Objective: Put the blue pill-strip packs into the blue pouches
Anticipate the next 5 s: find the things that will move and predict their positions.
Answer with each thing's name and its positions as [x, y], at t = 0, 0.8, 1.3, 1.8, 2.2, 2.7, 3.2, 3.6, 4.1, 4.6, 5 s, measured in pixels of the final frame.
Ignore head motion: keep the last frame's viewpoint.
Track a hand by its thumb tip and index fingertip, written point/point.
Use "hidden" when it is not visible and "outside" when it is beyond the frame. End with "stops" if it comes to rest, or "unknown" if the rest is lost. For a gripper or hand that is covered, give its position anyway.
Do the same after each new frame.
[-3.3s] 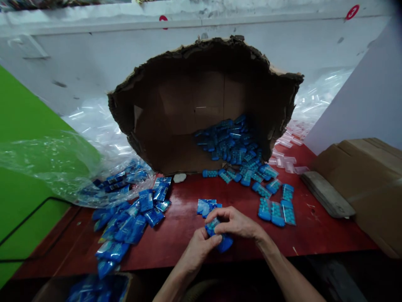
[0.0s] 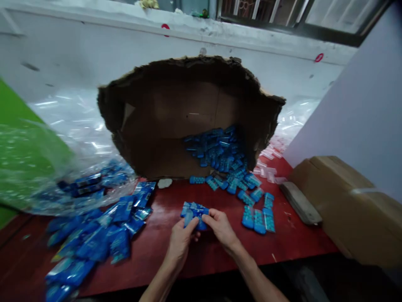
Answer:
blue pouch: [196, 221] [199, 223] [191, 230] [192, 228] [190, 228] [189, 229] [198, 232] [196, 225] [193, 222] [192, 226] [194, 227]
blue pill-strip pack: [248, 216] [248, 215] [227, 207] [214, 215] [210, 229] [216, 221] [213, 227] [217, 220] [218, 225] [215, 228] [213, 230]
left hand: [199, 218]/[198, 222] [202, 223]/[200, 229] [190, 226]/[190, 233] [187, 224]/[190, 233] [187, 223]/[190, 234] [187, 224]/[190, 234] [199, 228]/[198, 233] [192, 225]/[191, 231] [186, 223]/[187, 232] [189, 225]/[190, 227] [190, 225]/[191, 226]
right hand: [202, 216]/[201, 218] [240, 216]/[243, 212] [227, 213]/[224, 202] [217, 216]/[215, 206] [213, 229]/[209, 218] [217, 222]/[214, 213] [207, 225]/[205, 225] [215, 215]/[211, 215] [222, 219]/[218, 217] [217, 223]/[213, 222] [214, 227]/[209, 223]

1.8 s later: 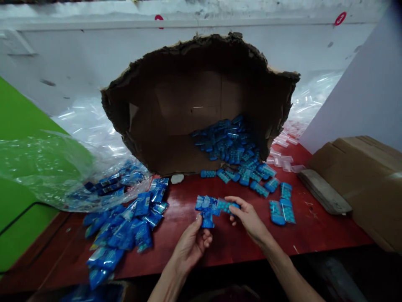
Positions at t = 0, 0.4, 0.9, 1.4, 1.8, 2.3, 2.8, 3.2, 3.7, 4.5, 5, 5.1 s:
blue pouch: [206, 219] [204, 219] [204, 221] [212, 223] [210, 217] [207, 214] [206, 217] [209, 219] [210, 223] [211, 227] stops
blue pill-strip pack: [227, 206] [224, 220] [230, 212] [227, 218] [231, 211] [232, 216] [229, 219] [227, 221] [218, 227] hidden hidden hidden
left hand: [202, 215]/[205, 223] [201, 215]/[205, 224] [201, 215]/[205, 225] [213, 219]/[213, 224] [206, 216]/[206, 222] [200, 214]/[202, 223] [203, 216]/[204, 218] [204, 217]/[205, 217] [207, 220]/[213, 217] [213, 223]/[219, 219] [215, 225]/[222, 222] [217, 227]/[221, 221]
right hand: [231, 207]/[227, 197] [227, 220]/[223, 209] [231, 213]/[227, 204] [221, 216]/[219, 216] [228, 206]/[224, 206] [236, 210]/[231, 208] [231, 214]/[227, 213] [228, 218]/[223, 214] [223, 229]/[215, 213] [224, 234]/[219, 209] [225, 234]/[217, 213] [225, 235]/[217, 214]

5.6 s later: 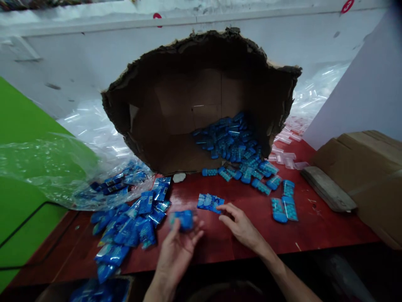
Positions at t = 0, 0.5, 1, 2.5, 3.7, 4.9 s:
blue pouch: [182, 220] [154, 218] hidden hidden hidden hidden
pile of filled blue pouches: [127, 230] [127, 230] [118, 235] hidden [89, 293] [89, 293]
small stack of empty blue pouches: [210, 203] [207, 202] [207, 205] [207, 204] [199, 203] [205, 206]
left hand: [180, 221]/[188, 217] [193, 215]/[196, 213] [168, 219]/[167, 208] unknown
right hand: [221, 216]/[216, 210] [217, 203]/[218, 203] [218, 205]/[219, 207] [218, 204]/[218, 205] [208, 206]/[206, 208] unknown

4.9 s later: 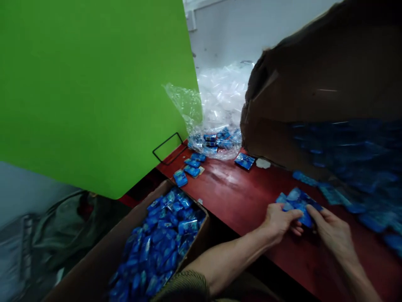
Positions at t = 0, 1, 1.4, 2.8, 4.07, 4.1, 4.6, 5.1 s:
small stack of empty blue pouches: [298, 206] [288, 199] [287, 194] stops
blue pouch: hidden [292, 203] [285, 203] [279, 199] [310, 217] [312, 218] [301, 218] [292, 217]
blue pill-strip pack: outside outside outside outside outside outside outside [375, 272]
left hand: [304, 211]/[300, 215] [298, 206]/[290, 209] [291, 204]/[285, 206] [284, 202]/[277, 204] [322, 221]/[309, 215] [324, 223]/[311, 216] [300, 216]/[297, 220] [293, 214]/[292, 222]

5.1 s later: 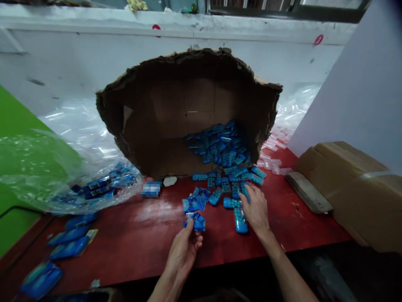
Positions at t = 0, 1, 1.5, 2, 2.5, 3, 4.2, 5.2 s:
blue pouch: [195, 221] [200, 223] [201, 224] [202, 228] [197, 225] [199, 225] [194, 219] [194, 216]
blue pill-strip pack: [241, 221] [236, 217] [221, 228] [221, 232] [220, 231] [218, 233] [214, 225] [213, 223]
blue pill-strip pack: [265, 209] [249, 207] stops
blue pill-strip pack: [245, 193] [230, 200] stops
left hand: [195, 219]/[197, 226] [192, 223]/[194, 228] [194, 223]/[198, 224] [193, 226]/[195, 224] [192, 224]/[195, 223] [191, 224]/[194, 221] [189, 215]/[192, 216] [190, 213]/[192, 213]
right hand: [240, 195]/[241, 186] [232, 222]/[232, 212] [225, 235]/[217, 223] [223, 238]/[210, 231] [222, 240]/[211, 229] [222, 241]/[211, 231] [216, 233]/[205, 224] [216, 230]/[204, 222]

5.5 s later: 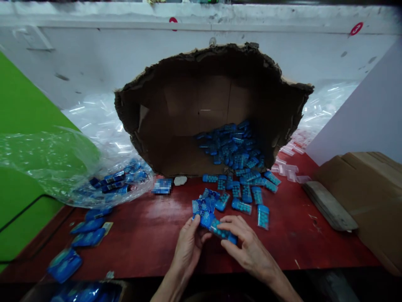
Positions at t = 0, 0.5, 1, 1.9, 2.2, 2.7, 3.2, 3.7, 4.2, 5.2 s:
blue pouch: [207, 221] [208, 224] [207, 220] [201, 215] [201, 217] [208, 222] [216, 227] [147, 224] [113, 227] [113, 227]
blue pill-strip pack: [224, 232] [226, 233] [222, 231] [217, 226] [217, 230] [218, 228] hidden hidden hidden hidden
left hand: [202, 217]/[204, 218] [201, 220]/[204, 218] [203, 218]/[205, 217] [206, 219]/[214, 216] [209, 220]/[213, 219] [213, 225]/[216, 220] [216, 230]/[222, 229] [147, 230]/[159, 222] [194, 214]/[194, 213] [208, 212]/[209, 216]
right hand: [227, 241]/[217, 230] [229, 241]/[217, 231] [227, 241]/[215, 228] [222, 232]/[218, 211] [221, 236]/[216, 220] [218, 232]/[219, 222] [224, 244]/[215, 214] [215, 219]/[211, 215] [206, 204]/[206, 204] [209, 211]/[211, 217]

